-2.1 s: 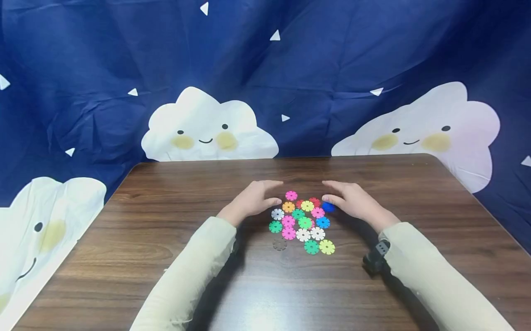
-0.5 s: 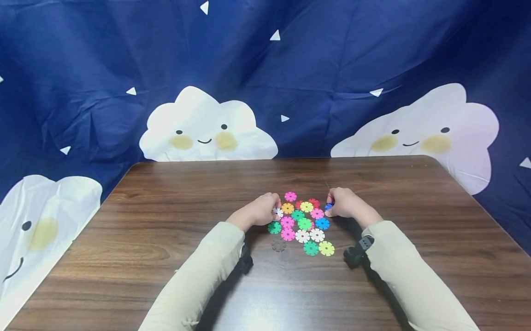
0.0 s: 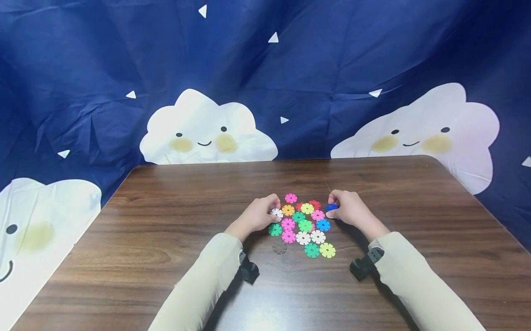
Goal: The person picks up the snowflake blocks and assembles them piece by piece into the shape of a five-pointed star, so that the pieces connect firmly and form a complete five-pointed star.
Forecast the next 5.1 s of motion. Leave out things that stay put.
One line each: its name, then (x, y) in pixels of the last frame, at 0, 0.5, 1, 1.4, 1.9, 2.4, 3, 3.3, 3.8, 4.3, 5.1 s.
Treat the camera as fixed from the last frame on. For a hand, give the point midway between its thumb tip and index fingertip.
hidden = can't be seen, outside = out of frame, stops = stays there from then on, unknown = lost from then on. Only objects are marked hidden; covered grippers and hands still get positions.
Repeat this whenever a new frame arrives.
white snowflake block: (276, 215) (275, 210) (286, 208) (292, 211) (295, 214) (296, 217) (295, 224) (290, 219) stops
dark blue snowflake block: (331, 208) (332, 208) (320, 204) (311, 208) (306, 211) (304, 214) (304, 219) (297, 212) stops
left hand: (285, 214) (283, 206) (292, 203) (298, 206) (301, 207) (302, 212) (303, 220) (294, 214) stops
right hand: (335, 209) (334, 207) (321, 204) (315, 208) (312, 211) (310, 216) (309, 222) (312, 216) (326, 211) (322, 214) (321, 212)

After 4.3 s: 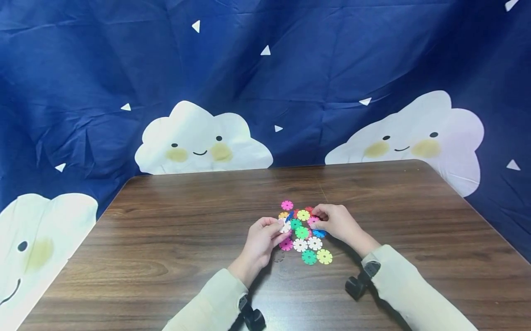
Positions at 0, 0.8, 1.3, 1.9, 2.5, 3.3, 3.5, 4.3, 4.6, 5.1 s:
white snowflake block: (285, 226) (285, 225) (285, 228) (287, 229) (287, 229) (288, 231) (288, 232) (290, 232) (292, 230) (321, 209)
dark blue snowflake block: (290, 216) (290, 216) (289, 218) (291, 219) (291, 219) (293, 221) (292, 222) (293, 222) (295, 222) (328, 201)
pink snowflake block: (314, 222) (315, 218) (316, 217) (308, 220) (300, 226) (298, 230) (297, 231) (298, 231) (300, 230) (331, 207)
left hand: (287, 222) (288, 222) (287, 224) (289, 225) (289, 225) (291, 227) (291, 229) (293, 228) (294, 229) (286, 239)
right hand: (318, 220) (316, 218) (319, 216) (311, 220) (303, 226) (302, 228) (302, 230) (302, 232) (305, 229) (336, 208)

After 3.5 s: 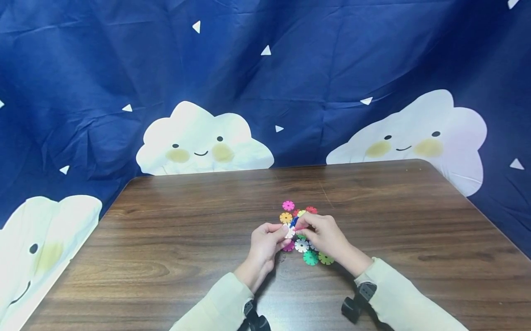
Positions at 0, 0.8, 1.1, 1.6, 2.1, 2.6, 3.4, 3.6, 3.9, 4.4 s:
white snowflake block: (290, 232) (292, 232) (293, 230) (323, 209) (354, 203) stops
dark blue snowflake block: (294, 222) (294, 222) (296, 222) (330, 201) (359, 196) (361, 199) stops
pink snowflake block: (299, 231) (299, 231) (301, 230) (333, 206) (363, 201) (365, 204) stops
left hand: (293, 229) (295, 228) (295, 229) (288, 239) (289, 248) (290, 253) stops
right hand: (303, 230) (304, 232) (307, 229) (337, 207) (368, 202) (371, 204) (355, 200) (341, 211) (328, 226) (325, 229)

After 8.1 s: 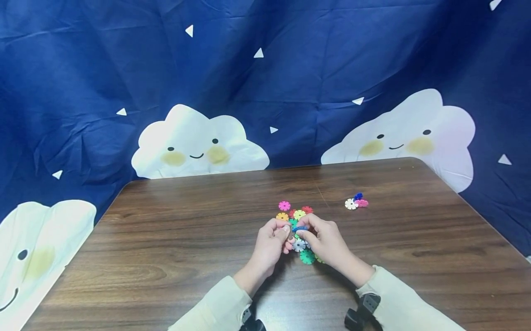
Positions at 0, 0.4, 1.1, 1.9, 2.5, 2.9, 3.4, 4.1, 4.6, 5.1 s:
brown snowflake block: (287, 232) (286, 233) (281, 230) (276, 233) (278, 234) (282, 235) (283, 237) (286, 235) (289, 236) (288, 240)
light blue snowflake block: (300, 229) (297, 232) (291, 226) (285, 226) (286, 229) (290, 230) stops
yellow snowflake block: (320, 258) (320, 258) (320, 258) (322, 255) (322, 252) (324, 248) (324, 242) (306, 232) (300, 234) (295, 236)
left hand: (296, 228) (296, 230) (290, 228) (285, 228) (286, 229) (289, 231) (291, 232) (294, 231) stops
right hand: (304, 230) (302, 233) (302, 226) (323, 254) (325, 254) (327, 252) (326, 243) (312, 230) (309, 232) (306, 235)

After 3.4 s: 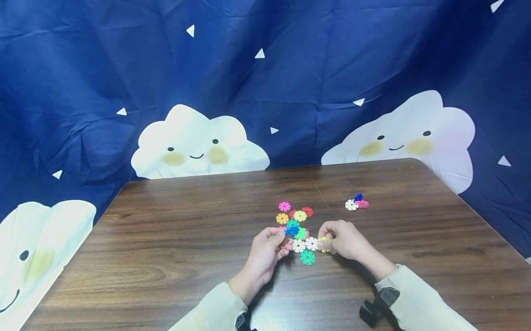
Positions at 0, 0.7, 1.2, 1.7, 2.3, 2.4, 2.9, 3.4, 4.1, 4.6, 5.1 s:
brown snowflake block: (284, 237) (287, 236) (290, 237) (289, 241) (289, 241) (290, 241) (304, 235) (344, 222) (357, 221) stops
light blue snowflake block: (292, 231) (294, 228) (296, 229) (294, 231) (294, 231) (295, 231) (311, 228) (352, 215) (365, 213) stops
yellow snowflake block: (324, 243) (307, 233) (300, 235) (296, 237) (297, 236) (297, 236) (315, 233) (355, 220) (367, 218) stops
right hand: (327, 243) (313, 231) (309, 233) (306, 235) (305, 235) (304, 237) (323, 235) (364, 223) (377, 220) (365, 210) (321, 234)

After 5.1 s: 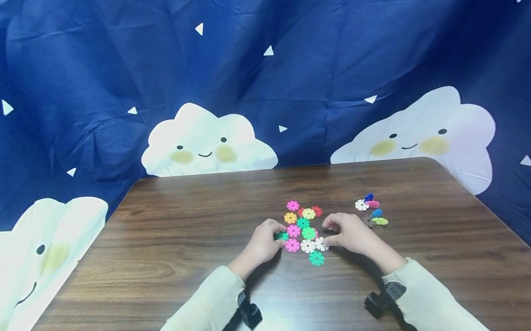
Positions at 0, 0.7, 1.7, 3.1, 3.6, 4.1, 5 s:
green snowflake block: (283, 237) (283, 237) (281, 235) (291, 231) (295, 233) (297, 237) (286, 231)
white snowflake block: (321, 244) (321, 241) (322, 242) (308, 233) (306, 234) (306, 236) (293, 227)
left hand: (292, 236) (293, 237) (291, 236) (299, 225) (300, 227) (302, 231) (290, 224)
right hand: (330, 234) (324, 242) (323, 242) (315, 231) (311, 234) (310, 236) (315, 240)

